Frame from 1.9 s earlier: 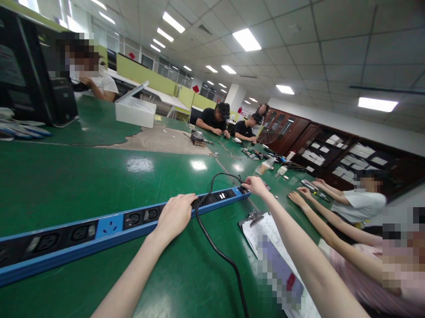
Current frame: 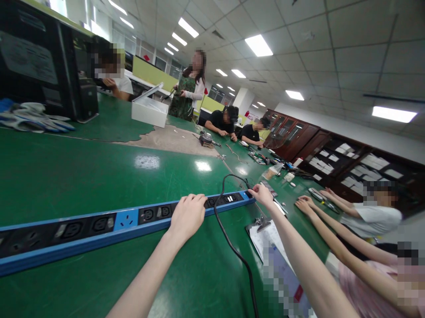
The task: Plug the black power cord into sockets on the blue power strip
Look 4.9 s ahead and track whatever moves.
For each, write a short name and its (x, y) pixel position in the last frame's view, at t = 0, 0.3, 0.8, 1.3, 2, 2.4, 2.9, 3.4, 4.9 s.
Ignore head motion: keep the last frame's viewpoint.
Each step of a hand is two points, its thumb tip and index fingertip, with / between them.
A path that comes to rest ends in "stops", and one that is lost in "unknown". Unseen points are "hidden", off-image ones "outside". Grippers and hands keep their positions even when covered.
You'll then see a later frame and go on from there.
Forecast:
black power cord: (221, 227) (230, 226) (226, 227) (226, 225) (222, 225) (222, 226) (226, 226) (225, 226) (234, 222)
left hand: (202, 205)/(209, 199) (209, 211)/(210, 199) stops
right hand: (250, 190)/(254, 191) (249, 190)/(252, 191) (249, 189)/(252, 191) (248, 189)/(251, 190) (250, 188)/(252, 190) (251, 189)/(252, 191) (249, 187)/(253, 190) (257, 180)/(259, 183) (256, 188)/(259, 189)

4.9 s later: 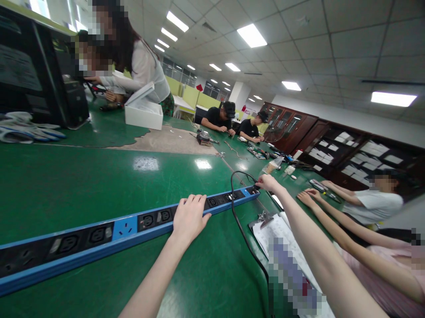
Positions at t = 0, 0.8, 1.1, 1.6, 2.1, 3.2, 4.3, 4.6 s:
black power cord: (237, 220) (240, 219) (241, 219) (241, 217) (240, 217) (240, 218) (170, 266) outside
left hand: (210, 212)/(208, 197) (210, 213)/(208, 197) (210, 212)/(208, 197) (209, 212)/(208, 197) (209, 213)/(207, 197) (209, 212)/(207, 197) (165, 194)/(198, 203) (100, 317)/outside
right hand: (257, 185)/(260, 185) (256, 187)/(261, 187) (255, 186)/(258, 186) (254, 187)/(258, 188) (254, 187)/(258, 187) (256, 186)/(259, 186) (231, 181)/(226, 169) (115, 231)/(127, 224)

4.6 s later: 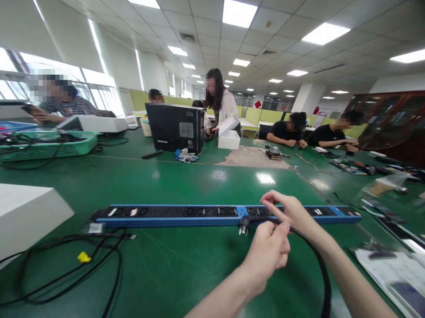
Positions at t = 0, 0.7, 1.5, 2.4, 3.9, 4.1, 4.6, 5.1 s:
black power cord: (312, 249) (213, 257) (168, 248) (155, 259) (159, 257) (162, 256) (171, 252) (142, 264)
left hand: (289, 221)/(287, 235) (212, 234)/(213, 243) (136, 224)/(147, 206) stops
right hand: (266, 202)/(263, 203) (200, 201)/(201, 192) (148, 201)/(152, 198) (147, 201)/(151, 200) (151, 201)/(155, 201) (149, 203)/(154, 203) (153, 201)/(157, 203) (145, 206)/(150, 203)

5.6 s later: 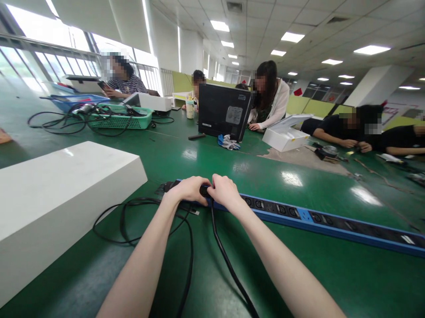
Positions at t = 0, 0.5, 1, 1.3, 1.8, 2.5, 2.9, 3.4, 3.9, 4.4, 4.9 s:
black power cord: (218, 241) (216, 241) (213, 241) (215, 238) (215, 236) (218, 239) (215, 240) (257, 236) (259, 239) (274, 232) (321, 247)
left hand: (205, 204)/(211, 187) (189, 204)/(193, 185) (184, 201)/(188, 185) (184, 201)/(188, 185) (187, 201)/(190, 183) (211, 203)/(218, 189) (212, 203)/(218, 190) (211, 204)/(219, 188) (210, 204)/(218, 189) (252, 189)/(252, 174) (316, 245)/(313, 242)
right hand: (214, 188)/(215, 185) (215, 188)/(216, 186) (215, 187)/(216, 185) (214, 186)/(216, 185) (223, 207)/(218, 187) (213, 192)/(216, 190) (213, 194)/(213, 188) (228, 190)/(226, 183) (237, 190)/(234, 187) (252, 178)/(245, 169) (326, 148)/(335, 131)

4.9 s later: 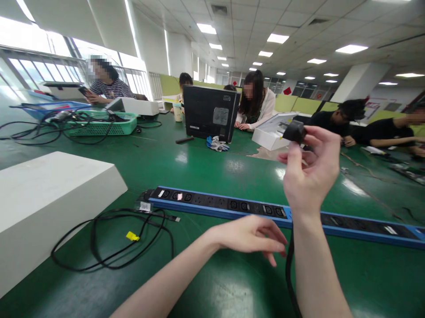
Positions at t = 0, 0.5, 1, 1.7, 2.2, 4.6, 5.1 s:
black power cord: (290, 256) (265, 238) (255, 233) (247, 232) (248, 233) (254, 241) (253, 241)
left hand: (290, 251)/(290, 247) (269, 238)/(275, 239) (239, 208)/(240, 219) (196, 186)/(199, 183) (198, 186)/(201, 187) (200, 184)/(199, 186) (201, 184)/(199, 186)
right hand: (292, 147)/(301, 129) (212, 193)/(214, 191) (212, 190)/(211, 187) (209, 194)/(207, 193) (211, 197)/(206, 196) (209, 187)/(214, 198) (210, 185)/(215, 199)

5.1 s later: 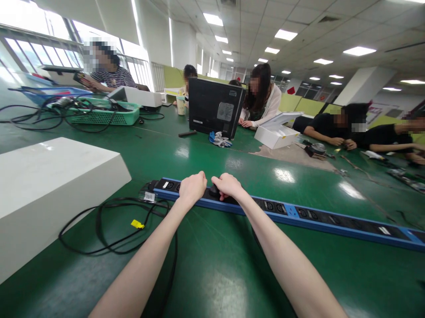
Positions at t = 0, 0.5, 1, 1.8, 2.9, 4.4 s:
black power cord: (254, 234) (267, 234) (261, 234) (261, 233) (263, 237) (259, 235)
right hand: (214, 180)/(218, 193) (234, 178)/(240, 192) (224, 180)/(231, 190) (224, 181)/(229, 191) stops

